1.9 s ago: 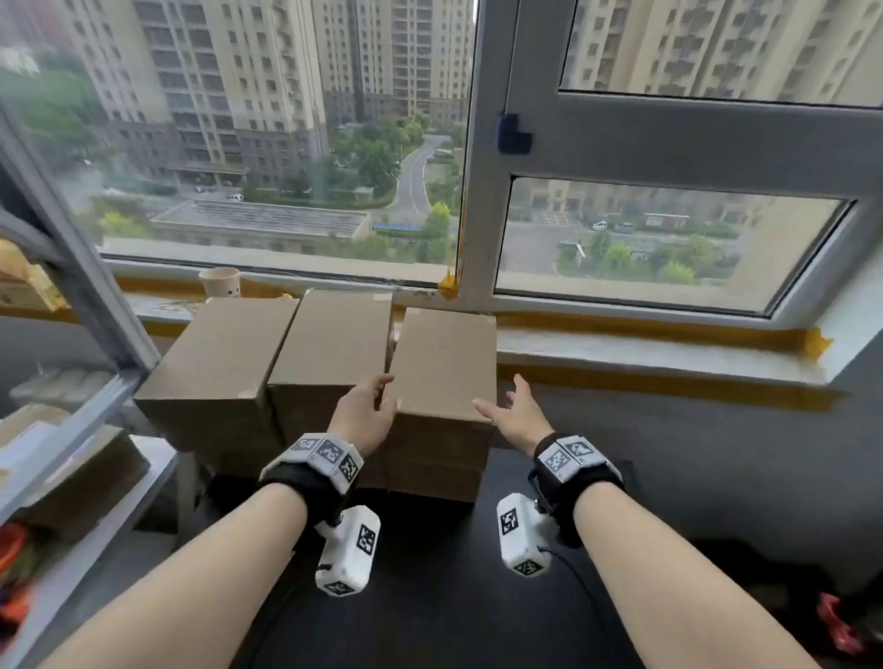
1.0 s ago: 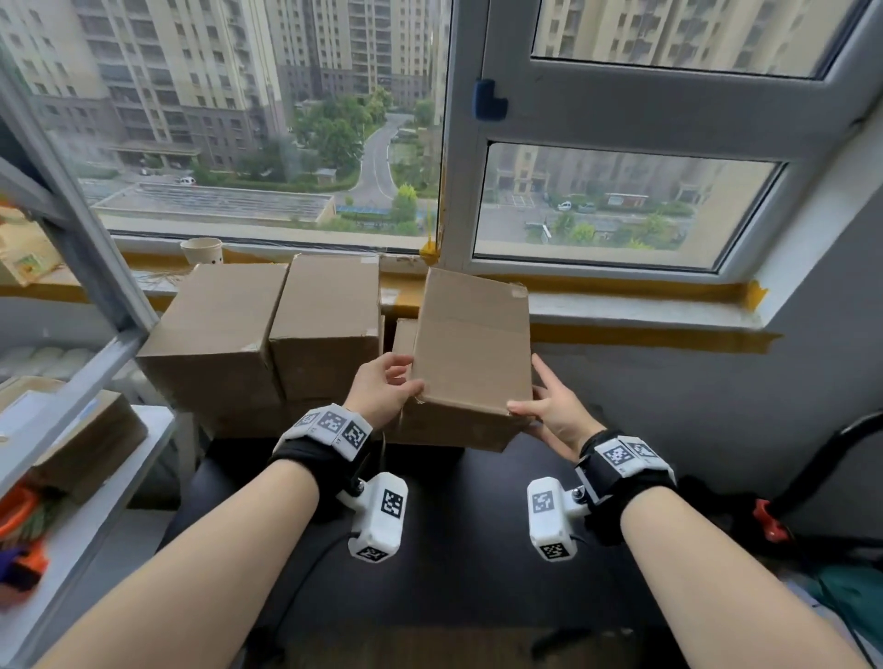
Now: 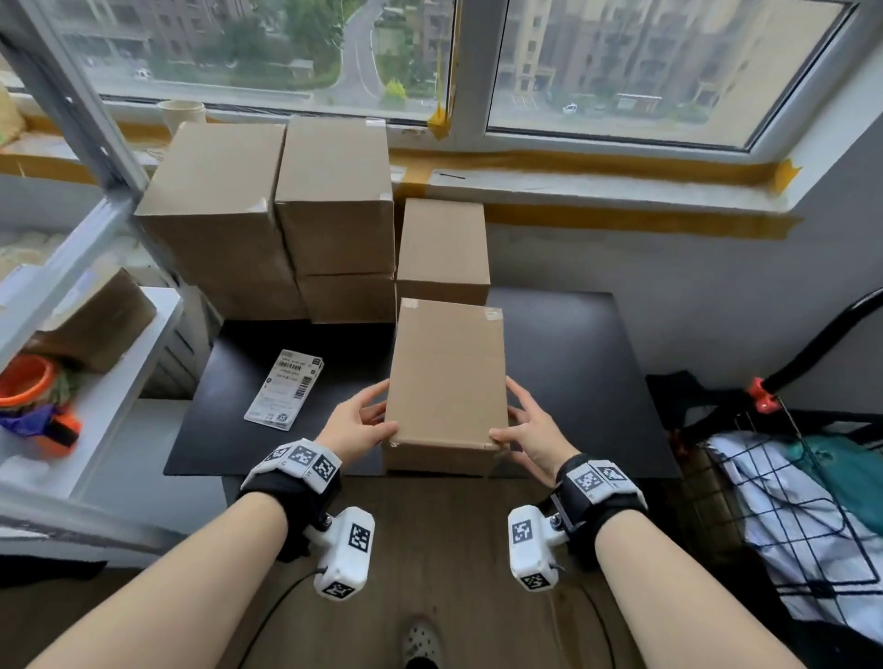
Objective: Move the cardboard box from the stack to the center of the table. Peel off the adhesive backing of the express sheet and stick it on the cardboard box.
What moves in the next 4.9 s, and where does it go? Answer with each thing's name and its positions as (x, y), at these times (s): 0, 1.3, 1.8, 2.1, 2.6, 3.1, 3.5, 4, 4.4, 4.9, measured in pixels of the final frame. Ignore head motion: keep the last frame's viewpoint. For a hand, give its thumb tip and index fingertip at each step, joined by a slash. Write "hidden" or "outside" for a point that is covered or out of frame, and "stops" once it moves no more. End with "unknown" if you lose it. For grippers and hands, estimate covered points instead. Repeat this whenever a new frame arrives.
brown cardboard box: (447, 383) (453, 362) stops
white printed shipping label: (284, 389) (284, 389) (284, 389) (284, 389) (283, 391) (274, 374) (306, 343) (300, 317) (307, 337) (293, 368)
left hand: (395, 430)/(391, 383) (251, 419)/(251, 408) (235, 434)/(245, 404) (240, 429)/(253, 398) (232, 424)/(231, 403) (267, 388)/(280, 384) (284, 345)/(301, 345) (300, 327)/(312, 330) (307, 339)/(315, 335) (297, 341)/(305, 346)
right hand: (493, 437)/(500, 377) (323, 391)/(329, 376) (270, 420)/(277, 394) (277, 426)/(282, 401) (272, 412)/(282, 423) (285, 363)/(296, 371) (291, 346)/(299, 352) (310, 327)/(298, 328) (307, 335)/(303, 326) (306, 345)/(298, 340)

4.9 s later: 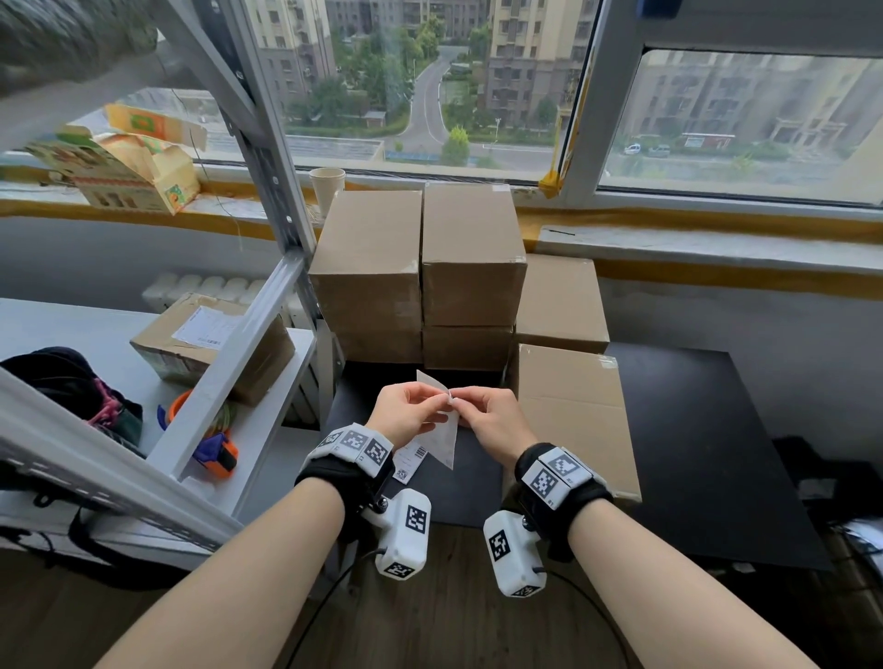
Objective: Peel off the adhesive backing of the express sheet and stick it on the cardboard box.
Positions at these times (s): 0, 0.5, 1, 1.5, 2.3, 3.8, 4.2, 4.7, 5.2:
white printed shipping label: (437, 419) (433, 424) (442, 423) (441, 423) (472, 374) (445, 380) (492, 386) (561, 372) (572, 397)
translucent white backing paper: hidden hidden hidden hidden (397, 382) (406, 430) stops
left hand: (446, 395)/(450, 399) (450, 394)/(451, 401) (454, 395)/(450, 407) (456, 399)/(454, 405) (352, 393)/(358, 388) (401, 391)/(410, 407) (470, 394)/(465, 399) (536, 381)/(537, 385) (556, 404)/(553, 410)
right hand: (452, 398)/(442, 393) (452, 398)/(441, 397) (447, 409)/(448, 409) (456, 402)/(457, 404) (512, 370)/(508, 373) (453, 407)/(455, 400) (499, 424)/(500, 416) (616, 417)/(609, 400) (603, 404)/(605, 415)

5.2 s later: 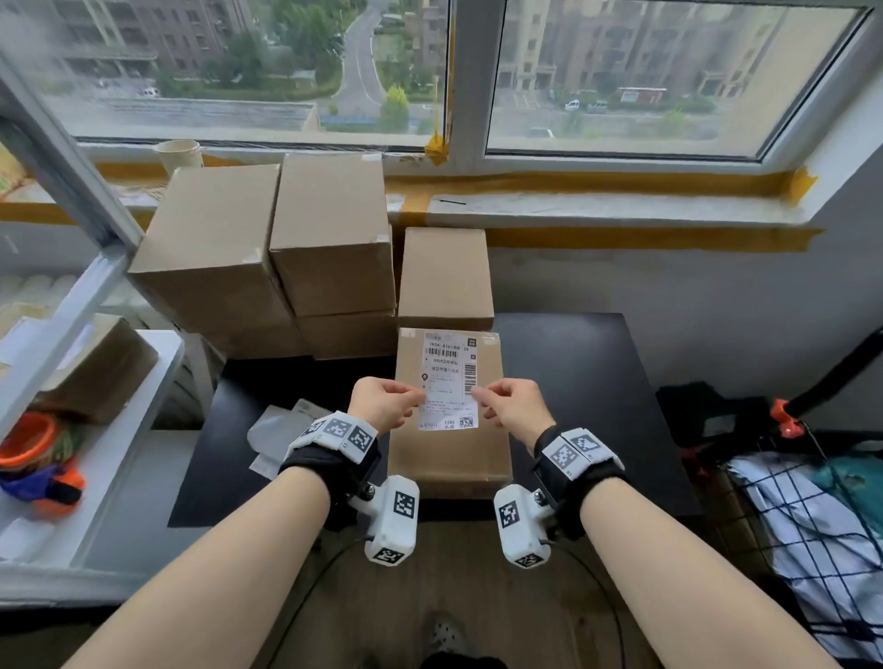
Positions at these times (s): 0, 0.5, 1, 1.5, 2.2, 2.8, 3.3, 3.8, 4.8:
brown cardboard box: (448, 412) (448, 412) (448, 412) (448, 412) (448, 412) (448, 412) (448, 412) (448, 412) (543, 431)
white printed shipping label: (448, 381) (452, 398) (452, 401) (450, 404) (450, 404) (450, 404) (450, 404) (450, 404) (547, 418)
left hand: (424, 393)/(420, 399) (433, 402)/(426, 409) (428, 403)/(424, 410) (419, 378)/(411, 374) (442, 405)/(443, 364) (449, 436)/(444, 383) (430, 433)/(427, 388) (427, 419)/(420, 379) (502, 456)/(503, 411)
right hand: (473, 387)/(476, 398) (474, 401)/(480, 415) (472, 402)/(477, 413) (485, 383)/(494, 387) (456, 390)/(458, 353) (456, 439)/(457, 394) (454, 434)/(454, 395) (463, 419)/(466, 382) (589, 466)/(591, 427)

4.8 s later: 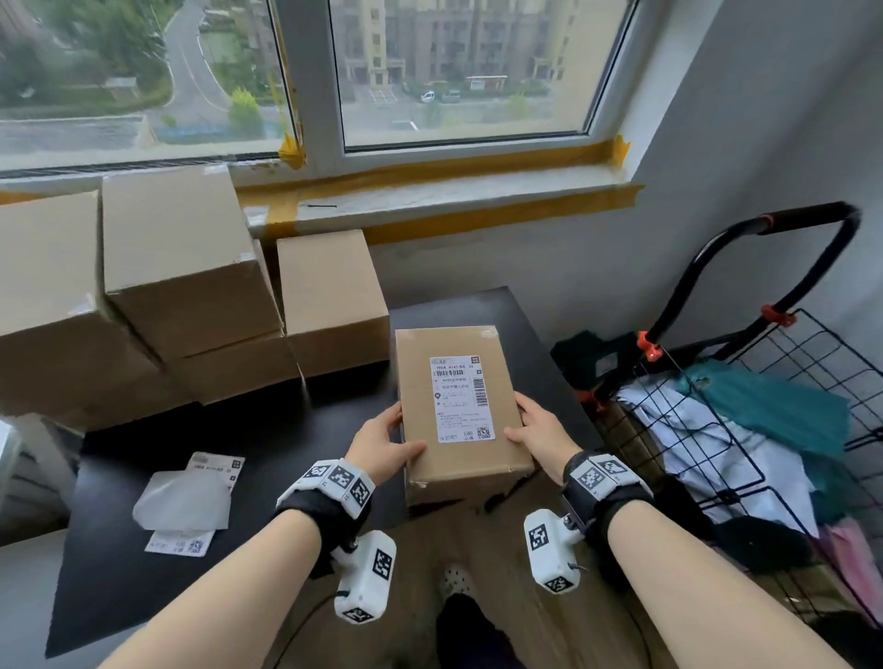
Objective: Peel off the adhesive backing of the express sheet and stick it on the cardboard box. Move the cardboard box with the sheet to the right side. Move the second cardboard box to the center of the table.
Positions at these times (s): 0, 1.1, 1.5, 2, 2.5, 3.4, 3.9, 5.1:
brown cardboard box: (459, 411) (470, 291) (479, 284) stops
brown cardboard box: (331, 299) (331, 299) (331, 299) (331, 299) (332, 291) (360, 356) (371, 420) (373, 409)
white printed shipping label: (461, 399) (478, 270) stops
left hand: (425, 446)/(418, 403) (453, 301)/(439, 277) (415, 296)/(410, 283) (323, 327)/(325, 324) (296, 329)/(288, 331) (329, 405)/(314, 394) (331, 494)/(313, 454) (130, 590)/(145, 546)
right hand: (506, 432)/(501, 395) (517, 294)/(511, 273) (502, 278)/(497, 262) (413, 294)/(408, 286) (366, 308)/(385, 282) (400, 385)/(411, 353) (411, 463)/(425, 422) (179, 542)/(185, 525)

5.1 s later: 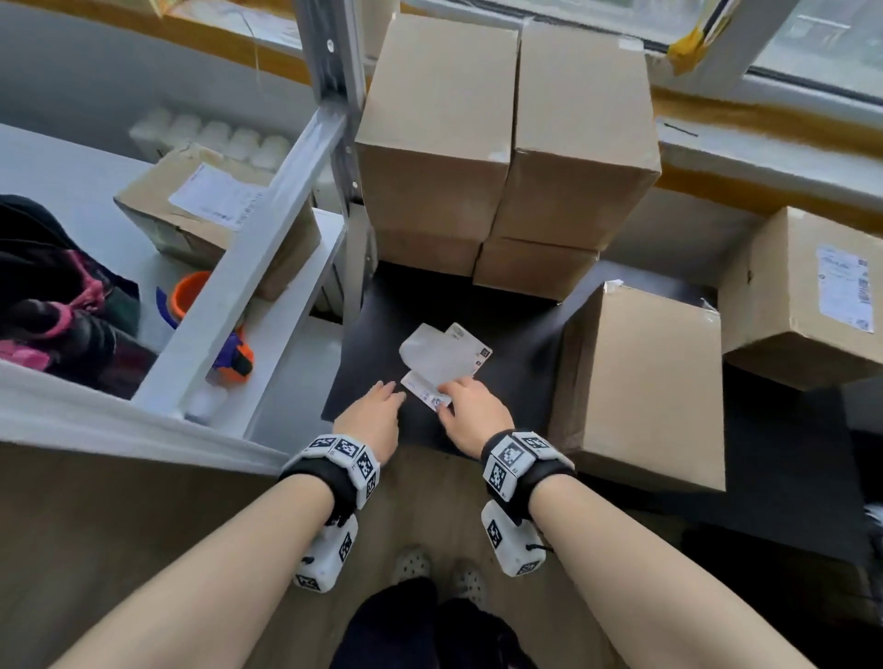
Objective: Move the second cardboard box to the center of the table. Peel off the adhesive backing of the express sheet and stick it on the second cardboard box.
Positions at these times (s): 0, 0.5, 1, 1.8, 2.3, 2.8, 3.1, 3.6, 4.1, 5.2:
white printed shipping label: (447, 367) (447, 372) (444, 368) (470, 349) (492, 380) (514, 375) (513, 377) (513, 386) (507, 386) (532, 322)
left hand: (390, 412)/(403, 382) (402, 413)/(410, 372) (404, 395)/(407, 367) (485, 407)/(481, 356) (512, 356)/(506, 351) (510, 337)/(519, 354) (505, 345)/(518, 355) (510, 346)/(519, 359) (514, 351)/(515, 361) (416, 328)/(423, 331)
right hand: (440, 399)/(440, 385) (430, 409)/(436, 387) (446, 428)/(453, 410) (491, 359)/(490, 364) (514, 357)/(505, 350) (512, 366)/(506, 344) (513, 368)/(505, 344) (515, 353)/(508, 351) (517, 349)/(510, 351) (595, 325)/(586, 330)

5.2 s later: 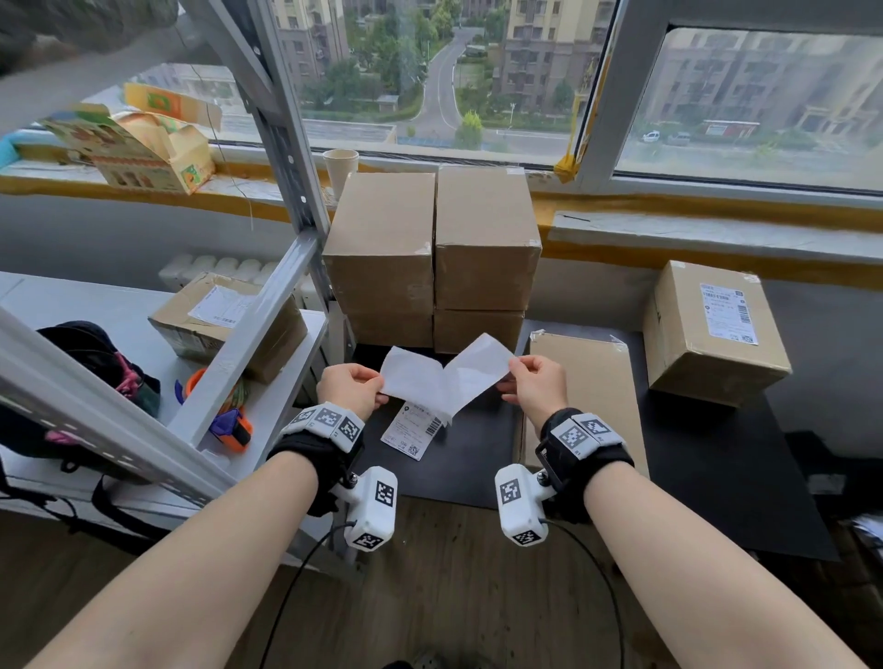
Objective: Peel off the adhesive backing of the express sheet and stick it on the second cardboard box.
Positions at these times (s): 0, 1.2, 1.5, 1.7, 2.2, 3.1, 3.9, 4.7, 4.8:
white printed shipping label: (477, 370) (454, 350) (454, 346) (471, 341) (539, 353) (585, 394) (582, 399) stops
translucent white backing paper: (414, 378) (417, 413) stops
left hand: (377, 380)/(382, 381) (396, 387)/(395, 383) (425, 346)/(430, 362) (448, 346)/(448, 352) (512, 363)/(509, 367) (568, 402)/(559, 404) (564, 408)/(555, 405) (574, 390)/(583, 360) (582, 386)/(580, 356)
right hand: (514, 359)/(508, 364) (469, 356)/(464, 357) (463, 364)/(461, 361) (482, 371)/(478, 367) (576, 371)/(576, 377) (608, 401)/(613, 412) (604, 406)/(606, 415) (590, 385)/(587, 360) (587, 385)/(586, 356)

